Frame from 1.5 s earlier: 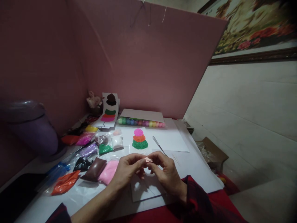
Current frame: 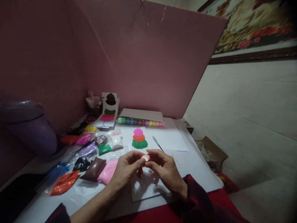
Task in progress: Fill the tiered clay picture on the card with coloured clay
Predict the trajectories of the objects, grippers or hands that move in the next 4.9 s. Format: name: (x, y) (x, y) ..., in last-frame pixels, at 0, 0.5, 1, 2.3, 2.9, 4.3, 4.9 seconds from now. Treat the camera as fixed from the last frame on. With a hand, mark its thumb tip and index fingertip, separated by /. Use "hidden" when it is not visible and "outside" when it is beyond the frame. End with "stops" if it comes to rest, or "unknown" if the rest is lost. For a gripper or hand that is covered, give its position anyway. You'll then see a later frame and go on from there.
left hand: (147, 158)/(146, 159) (146, 157)/(146, 160) (148, 159)/(147, 160) (145, 158)/(146, 159) (145, 156)/(143, 158) (146, 156)/(145, 150) (147, 161)/(148, 160)
right hand: (146, 163)/(145, 153) (148, 163)/(146, 154) (147, 163)/(146, 157) (149, 165)/(146, 160) (149, 160)/(149, 160) (153, 153)/(151, 152) (146, 165)/(142, 162)

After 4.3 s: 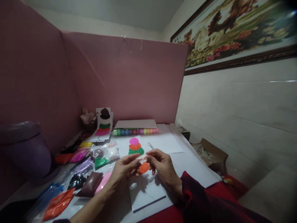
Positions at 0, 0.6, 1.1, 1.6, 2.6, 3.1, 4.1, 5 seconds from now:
small lump of pale pink clay: (142, 157) (142, 166) (140, 166) (140, 164) (139, 166) (140, 167) (143, 164) (140, 165)
left hand: (141, 159)/(140, 155) (142, 164)/(144, 165) (141, 164)/(139, 168) (142, 165)/(143, 162) (139, 162)/(140, 159) (138, 160)/(140, 161) (137, 158)/(146, 166) (141, 164)/(142, 163)
right hand: (147, 156)/(146, 156) (142, 168)/(138, 166) (141, 168)/(142, 169) (141, 168)/(140, 164) (143, 169)/(142, 169) (143, 168)/(142, 168) (145, 166)/(143, 165) (148, 162)/(145, 159)

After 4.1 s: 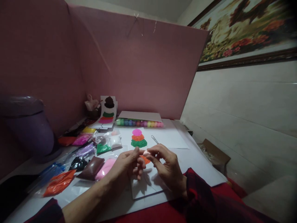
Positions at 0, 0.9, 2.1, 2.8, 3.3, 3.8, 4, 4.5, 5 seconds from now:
small lump of pale pink clay: (146, 154) (143, 154) (140, 150) (137, 149) (140, 154) (138, 149) (137, 149) (132, 151) (133, 149)
left hand: (140, 146)/(149, 156) (145, 153)/(145, 153) (140, 152)/(141, 148) (140, 151)/(140, 149) (143, 155)/(142, 153) (142, 149)/(141, 152) (140, 148)/(139, 146) (140, 150)/(136, 142) (140, 149)/(137, 145)
right hand: (148, 155)/(146, 155) (152, 153)/(149, 149) (152, 152)/(144, 151) (148, 152)/(148, 149) (150, 151)/(149, 148) (149, 153)/(147, 153) (152, 150)/(150, 150) (154, 148)/(153, 148) (154, 149)/(152, 148)

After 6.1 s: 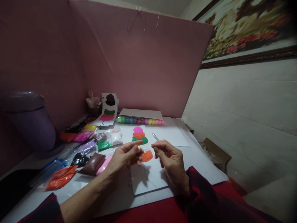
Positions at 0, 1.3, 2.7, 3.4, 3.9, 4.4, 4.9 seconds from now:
small lump of pale pink clay: (139, 147) (148, 155) stops
left hand: (143, 146)/(143, 143) (150, 153)/(152, 162) (148, 153)/(148, 161) (147, 150)/(149, 161) (150, 155)/(148, 159) (149, 155)/(149, 159) (149, 153)/(150, 161)
right hand: (154, 148)/(152, 148) (147, 158)/(144, 156) (145, 164)/(144, 151) (148, 158)/(145, 154) (147, 161)/(145, 154) (148, 159)/(146, 154) (147, 160)/(147, 156)

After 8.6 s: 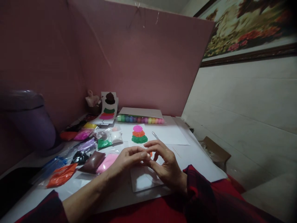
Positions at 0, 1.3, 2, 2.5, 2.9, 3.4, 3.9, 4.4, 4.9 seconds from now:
small lump of pale pink clay: (148, 156) (147, 155) (147, 155) (151, 146) (144, 162) (144, 165) stops
left hand: (148, 154)/(149, 157) (148, 152)/(150, 157) (149, 153)/(149, 157) (145, 151)/(148, 157) (168, 198)/(164, 203) (161, 187)/(161, 201) (162, 189)/(159, 203) (160, 186)/(157, 202) (155, 186)/(158, 201)
right hand: (147, 158)/(144, 154) (146, 159)/(146, 154) (146, 160)/(146, 153) (150, 149)/(149, 146) (148, 164)/(147, 163) (146, 167)/(145, 166) (153, 170)/(141, 161) (151, 173)/(142, 162) (150, 172)/(142, 162)

